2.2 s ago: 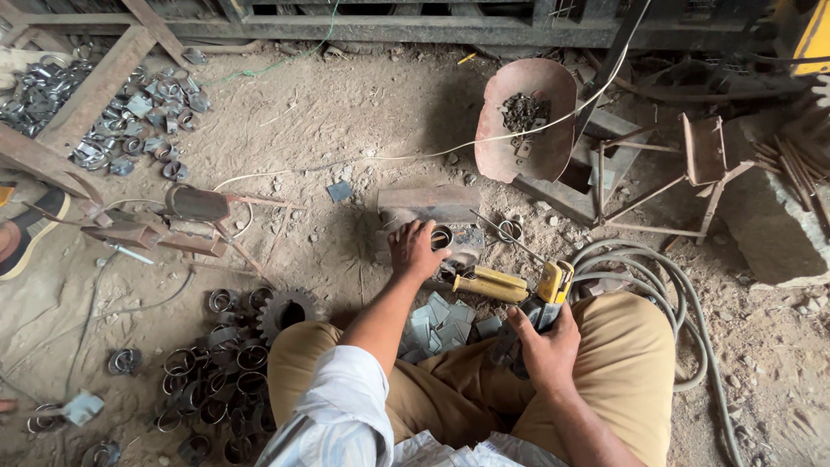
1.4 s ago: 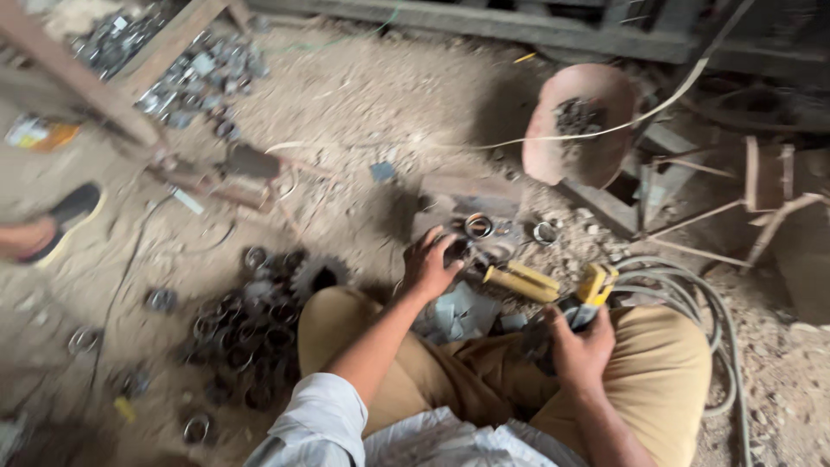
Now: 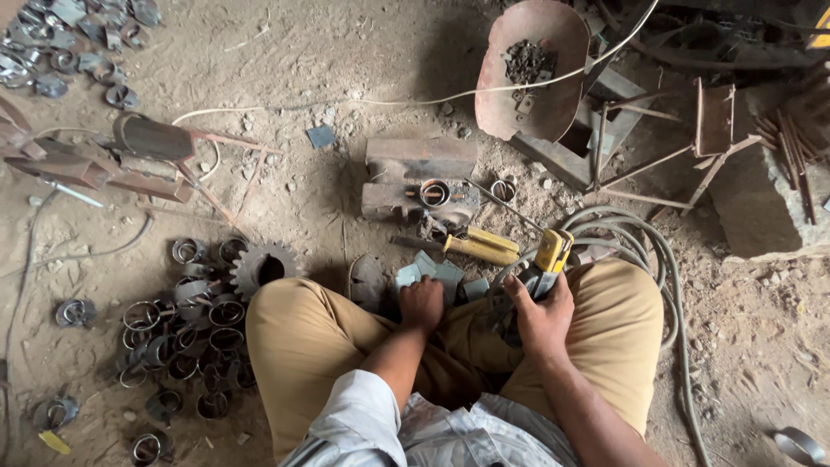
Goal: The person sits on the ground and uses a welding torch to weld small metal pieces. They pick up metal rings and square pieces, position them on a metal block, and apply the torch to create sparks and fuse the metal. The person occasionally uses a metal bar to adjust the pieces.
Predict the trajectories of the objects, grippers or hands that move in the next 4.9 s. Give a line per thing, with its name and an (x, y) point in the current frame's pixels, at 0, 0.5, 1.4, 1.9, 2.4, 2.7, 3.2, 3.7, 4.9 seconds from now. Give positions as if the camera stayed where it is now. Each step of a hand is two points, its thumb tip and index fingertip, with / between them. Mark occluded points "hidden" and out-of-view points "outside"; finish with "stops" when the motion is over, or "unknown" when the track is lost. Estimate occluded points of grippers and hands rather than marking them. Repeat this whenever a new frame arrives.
left hand: (432, 292)/(433, 294) (430, 290)/(432, 289) (422, 219)/(420, 223) (423, 214)/(416, 220) (426, 214)/(421, 218) (428, 216)/(420, 214) (444, 222)/(430, 180) (444, 218)/(431, 188) (433, 221)/(430, 187)

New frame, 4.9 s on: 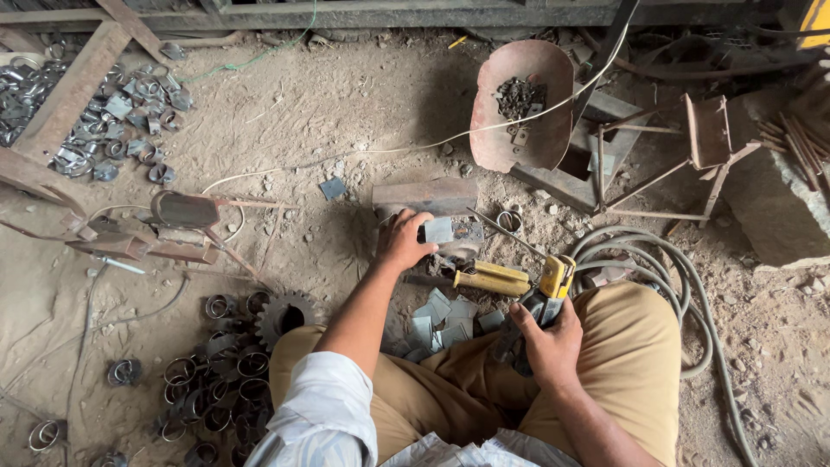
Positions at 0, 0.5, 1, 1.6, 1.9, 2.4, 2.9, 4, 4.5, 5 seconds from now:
yellow and black welding electrode holder: (555, 284) (555, 284) (553, 285) (554, 285) (553, 285) (556, 284) (556, 283) (555, 283) (541, 287) (535, 287)
left hand: (436, 251)/(430, 219) (435, 251)/(430, 220) (435, 251)/(429, 222) (434, 251)/(428, 221) (434, 251)/(429, 222) (433, 254)/(422, 219) (438, 252)/(425, 230) (437, 253)/(425, 231) (445, 256)/(435, 229) (436, 274)/(436, 230)

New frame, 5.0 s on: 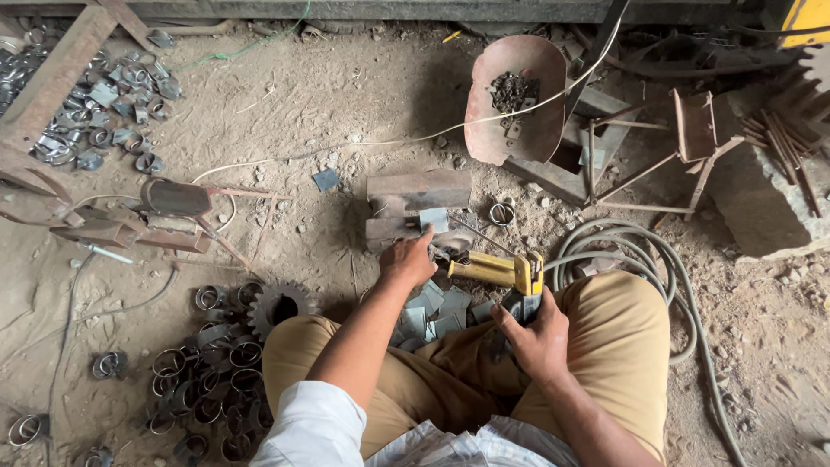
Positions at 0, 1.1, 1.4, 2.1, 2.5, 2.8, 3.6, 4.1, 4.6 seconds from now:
left hand: (428, 268)/(429, 224) (422, 265)/(432, 227) (427, 260)/(430, 241) (427, 265)/(430, 228) (431, 267)/(424, 232) (429, 266)/(423, 231) (428, 266)/(425, 231) (426, 243)/(414, 243) (422, 234)/(414, 242)

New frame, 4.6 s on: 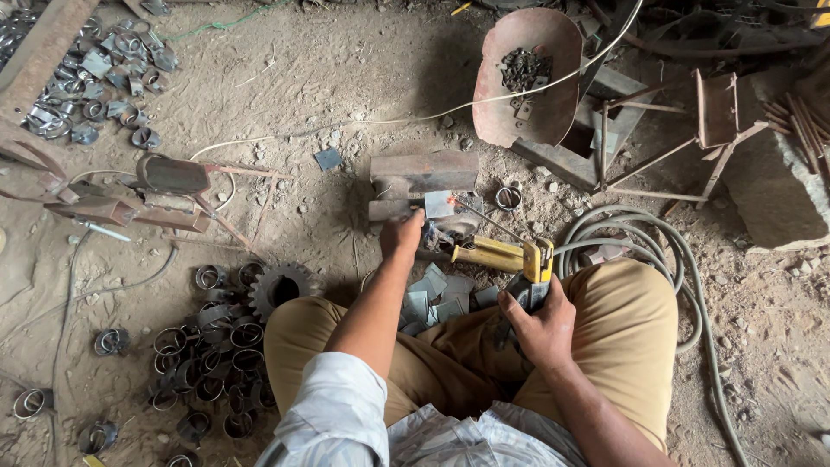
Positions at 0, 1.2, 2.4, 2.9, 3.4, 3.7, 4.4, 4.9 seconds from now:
yellow and black welding electrode holder: (538, 270) (537, 273) (536, 275) (551, 275) (550, 272) (550, 271) (543, 271) (489, 295)
left hand: (423, 213)/(415, 221) (430, 216)/(424, 227) (430, 214)/(418, 225) (430, 214)/(421, 223) (432, 213)/(421, 223) (431, 212)/(423, 221) (433, 206)/(429, 219) (502, 328)/(500, 314)
right hand: (503, 292)/(524, 281) (503, 296)/(525, 283) (502, 298)/(524, 286) (510, 296)/(530, 279) (511, 293)/(532, 276) (513, 292)/(533, 276) (507, 293)/(530, 277) (471, 323)/(497, 296)

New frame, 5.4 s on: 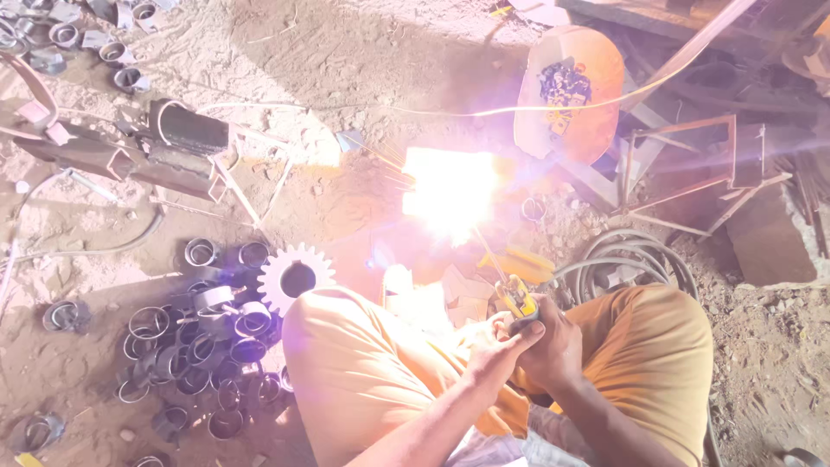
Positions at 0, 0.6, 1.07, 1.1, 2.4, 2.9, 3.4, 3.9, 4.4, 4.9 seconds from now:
yellow and black welding electrode holder: (519, 304) (524, 306) (524, 303) (524, 303) (546, 284) (547, 282) (552, 283) stops
right hand: (506, 328)/(527, 301) (511, 327)/(528, 298) (511, 324)/(528, 300) (511, 325)/(528, 300) (510, 305)/(542, 297) (519, 307)/(541, 291) (517, 303)/(546, 295) stops

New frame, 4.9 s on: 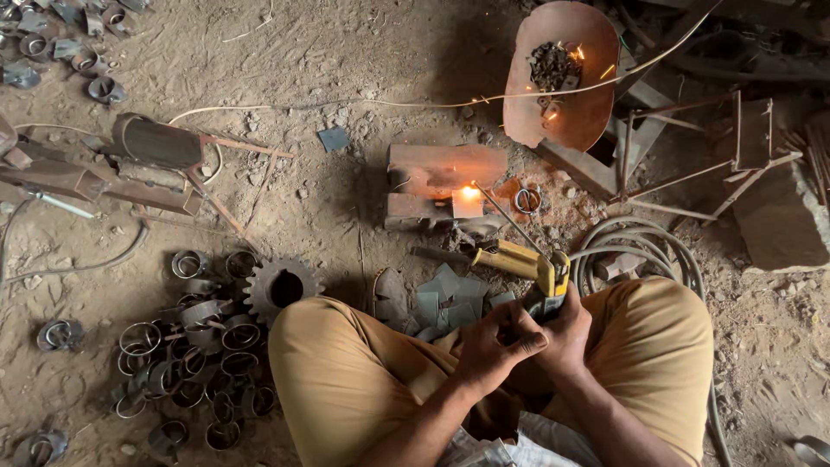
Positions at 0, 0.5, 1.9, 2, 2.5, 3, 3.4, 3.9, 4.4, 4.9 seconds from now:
yellow and black welding electrode holder: (554, 283) (550, 282) (560, 298) (558, 301) (546, 297) stops
left hand: (546, 340)/(526, 323) (545, 339)/(528, 320) (551, 363)/(527, 335) (550, 367)/(535, 326) (544, 362)/(534, 323) stops
right hand: (516, 303)/(545, 292) (513, 304)/(542, 295) (522, 319)/(545, 301) (521, 322)/(542, 304) (514, 321)/(537, 304) stops

